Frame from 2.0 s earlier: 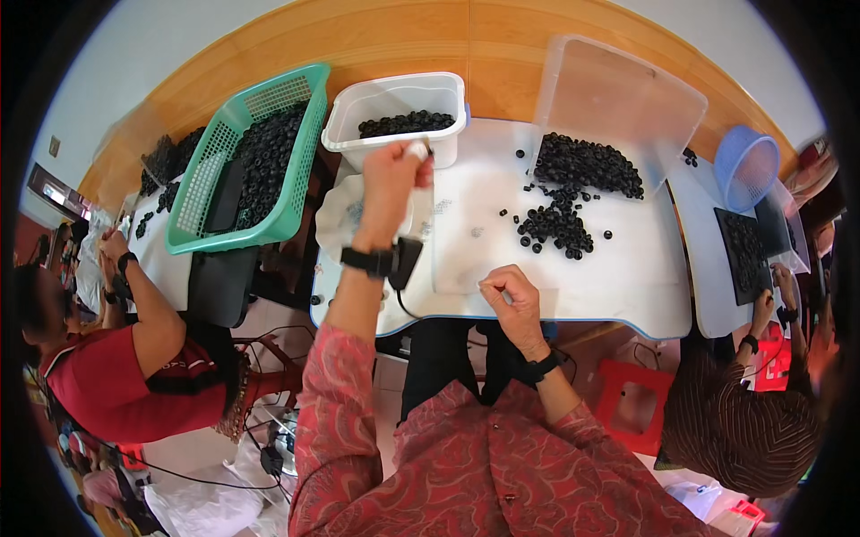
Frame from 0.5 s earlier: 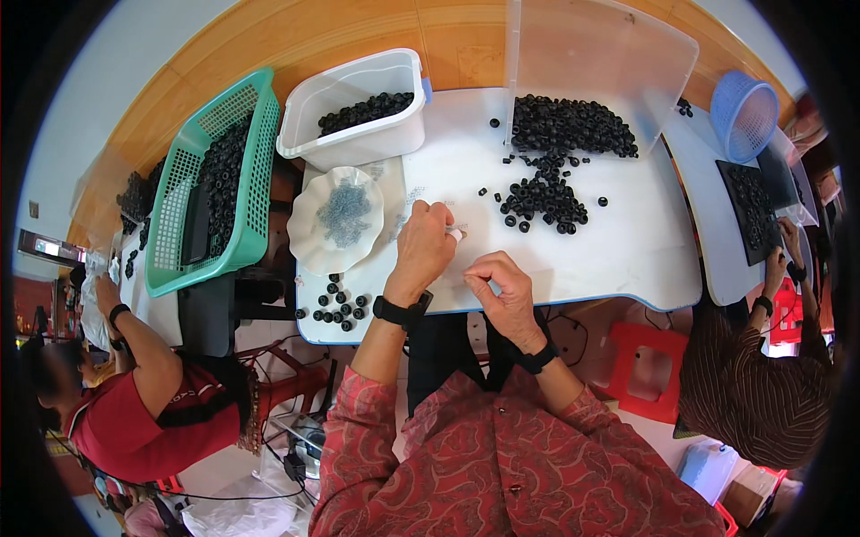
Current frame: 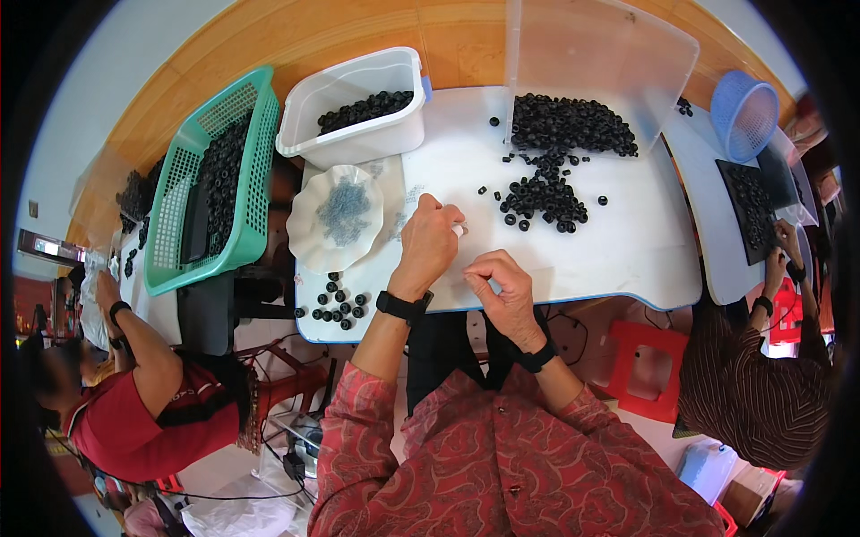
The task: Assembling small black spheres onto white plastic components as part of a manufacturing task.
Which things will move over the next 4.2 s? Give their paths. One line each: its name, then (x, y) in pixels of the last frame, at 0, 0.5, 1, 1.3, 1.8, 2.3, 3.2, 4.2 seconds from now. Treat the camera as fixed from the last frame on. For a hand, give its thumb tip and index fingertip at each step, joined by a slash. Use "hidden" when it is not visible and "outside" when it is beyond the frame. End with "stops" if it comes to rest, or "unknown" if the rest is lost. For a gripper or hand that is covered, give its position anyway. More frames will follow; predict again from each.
black plastic wheel-shaped shell: (505, 207) (505, 207) (505, 207) (506, 206) (500, 212) (476, 254) (493, 256) (498, 259)
tiny metal spring: hidden hidden (495, 256) (506, 250) (509, 250) (509, 251) (511, 250) (502, 254)
left hand: (448, 230)/(458, 220) (472, 253)/(481, 249) (477, 231)/(486, 222) (498, 209)/(496, 200) (490, 215)/(502, 201) (469, 264)/(477, 239) (484, 257)/(492, 244) (492, 262)/(495, 247)
right hand: (470, 277)/(470, 272) (492, 256)/(489, 243) (498, 262)/(501, 256) (510, 259)/(513, 251) (511, 258)/(515, 250) (512, 257)/(515, 248) (515, 258)/(515, 248) (508, 265)/(504, 250)

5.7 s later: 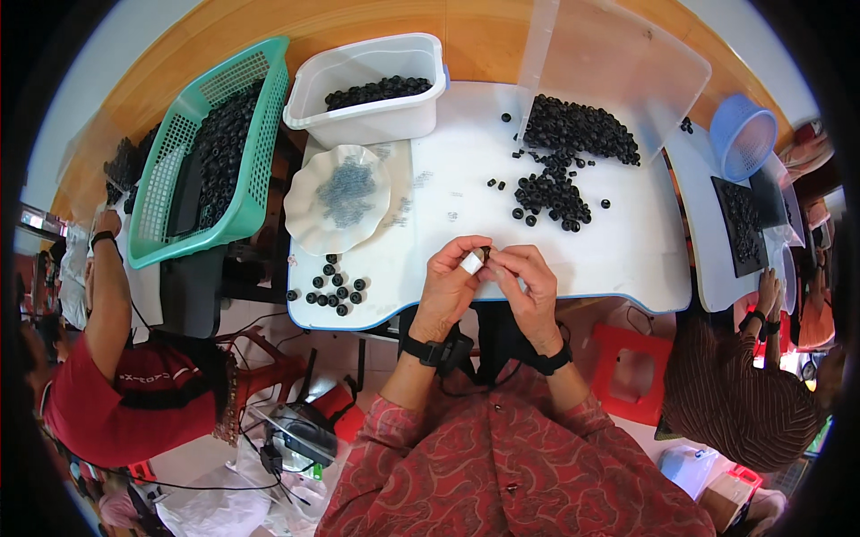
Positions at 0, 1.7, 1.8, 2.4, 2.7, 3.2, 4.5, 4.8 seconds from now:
small black plastic insert: hidden (501, 219) (500, 233) (497, 245) (492, 249) stops
right hand: (498, 269)/(495, 257) (508, 221)/(506, 209) (506, 236)/(504, 222) (500, 253)/(500, 236) (496, 258)/(496, 237) (497, 256)/(497, 235) (502, 256)/(495, 240) (503, 256)/(493, 244)

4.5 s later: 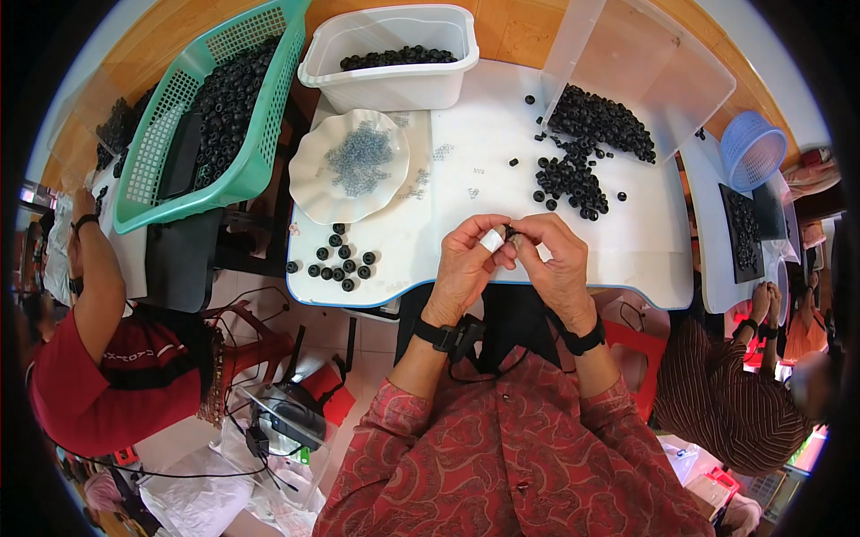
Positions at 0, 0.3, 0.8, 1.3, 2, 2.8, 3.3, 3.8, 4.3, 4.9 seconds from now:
black plastic wheel-shaped shell: (508, 232) (509, 232) (507, 232) (507, 232) (509, 231) (511, 243) (483, 241) hidden hidden hidden
left hand: (497, 230)/(507, 220) (497, 229)/(507, 219) (496, 229)/(507, 218) (496, 228)/(508, 219) (497, 229)/(507, 220) (502, 245)/(510, 236) (472, 240)/(479, 231) (453, 240)/(460, 231) (395, 255)/(408, 238) (398, 257)/(408, 239)
right hand: (523, 238)/(518, 221) (523, 237)/(516, 224) (523, 236)/(523, 224) (521, 237)/(522, 226) (518, 237)/(521, 227) (523, 249)/(523, 236) (493, 246)/(488, 232) (466, 245)/(466, 224) (416, 248)/(411, 230) (415, 250)/(409, 231)

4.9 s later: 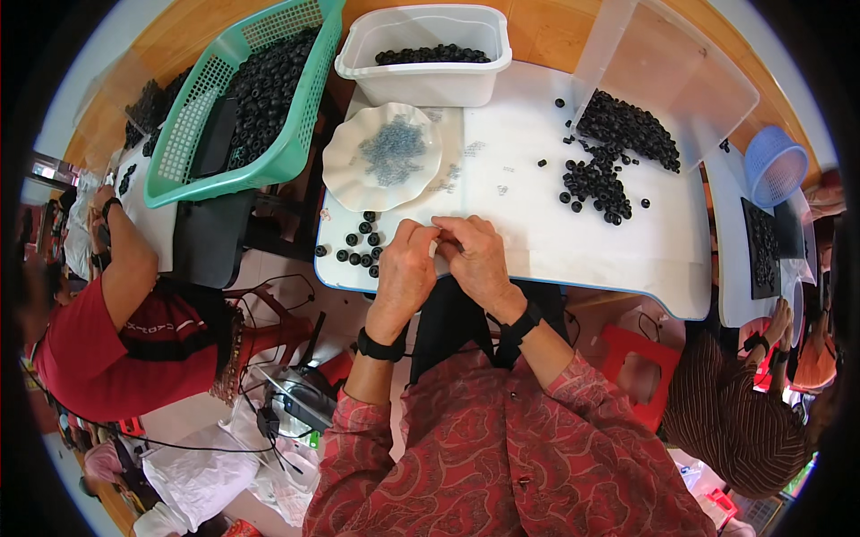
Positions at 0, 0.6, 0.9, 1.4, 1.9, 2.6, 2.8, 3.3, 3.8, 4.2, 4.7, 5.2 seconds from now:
left hand: (425, 248)/(436, 231) (420, 253)/(436, 231) (426, 248)/(437, 231) (436, 248)/(444, 233) (448, 260)/(445, 246) (453, 263)/(450, 254) (454, 263)/(451, 252) (453, 258)/(449, 250) (448, 250)/(444, 235) (450, 254)/(449, 237) (441, 245)/(443, 232) (441, 245)/(443, 228)
right hand: (442, 242)/(438, 223) (440, 241)/(438, 227) (442, 242)/(441, 225) (459, 238)/(453, 218) (433, 248)/(409, 229) (437, 237)/(419, 237) (436, 237)/(419, 238) (434, 238)/(419, 238) (436, 240)/(415, 216) (437, 245)/(413, 222) (461, 235)/(455, 203) (462, 249)/(457, 226)

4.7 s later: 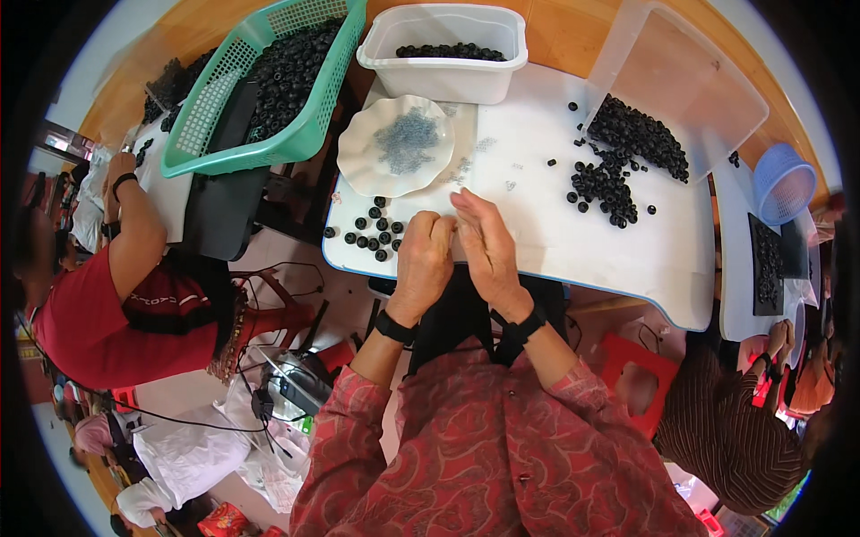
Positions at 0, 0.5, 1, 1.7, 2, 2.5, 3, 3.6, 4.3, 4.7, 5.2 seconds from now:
black plastic wheel-shaped shell: hidden hidden hidden (446, 224) (435, 221) (465, 237) (481, 245) (488, 259) (493, 275) (504, 273) (501, 271)
left hand: (447, 236)/(450, 223) (447, 236)/(450, 219) (450, 236)/(441, 217) (433, 234)/(443, 216) (425, 228)/(432, 211) (454, 237)/(463, 222) (474, 261)/(483, 230) (487, 270)/(489, 246) (491, 285)/(500, 262) (498, 286)/(507, 262) (488, 272)/(500, 270)
right hand: (467, 226)/(463, 194) (467, 240)/(464, 217) (417, 232)/(409, 202) (470, 229)/(469, 209) (464, 233)/(466, 209) (475, 245)/(472, 237) (496, 252)/(491, 247) (501, 262)/(498, 267) (503, 275)/(505, 281) (518, 265)/(509, 290) (512, 275)/(507, 271)

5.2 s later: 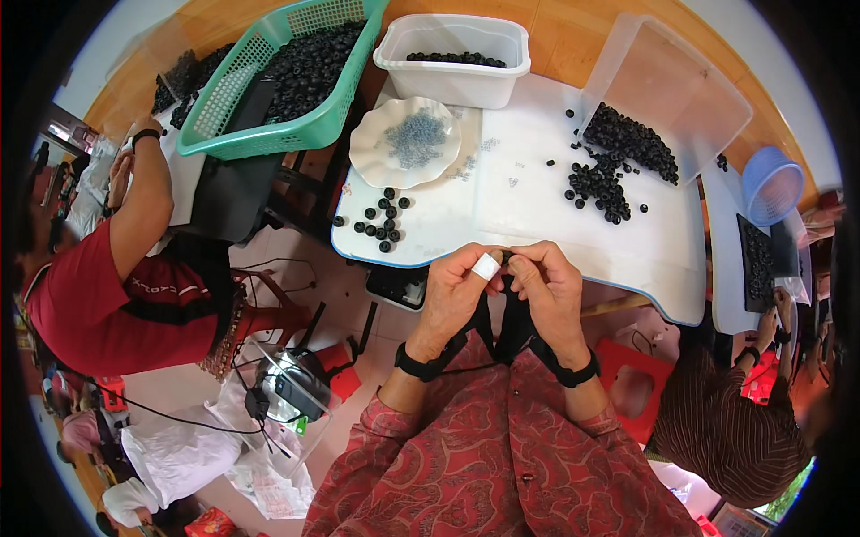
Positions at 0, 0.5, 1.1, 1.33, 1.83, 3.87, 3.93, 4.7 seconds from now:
black plastic wheel-shaped shell: (507, 256) (505, 268) (494, 287) (492, 284) (489, 220) hidden hidden hidden
left hand: (495, 257)/(505, 256) (488, 267)/(502, 259) (485, 283)/(500, 272) (486, 279)/(499, 268) (479, 210)/(489, 212) (562, 207)/(580, 187) (565, 208)/(587, 188) (531, 173)/(547, 162)
right hand: (518, 259)/(512, 256) (520, 269)/(512, 268) (507, 286)/(505, 290) (504, 281)/(504, 286) (537, 229)/(542, 229) (576, 232)/(576, 223) (577, 232)/(576, 223) (569, 235)/(568, 225)

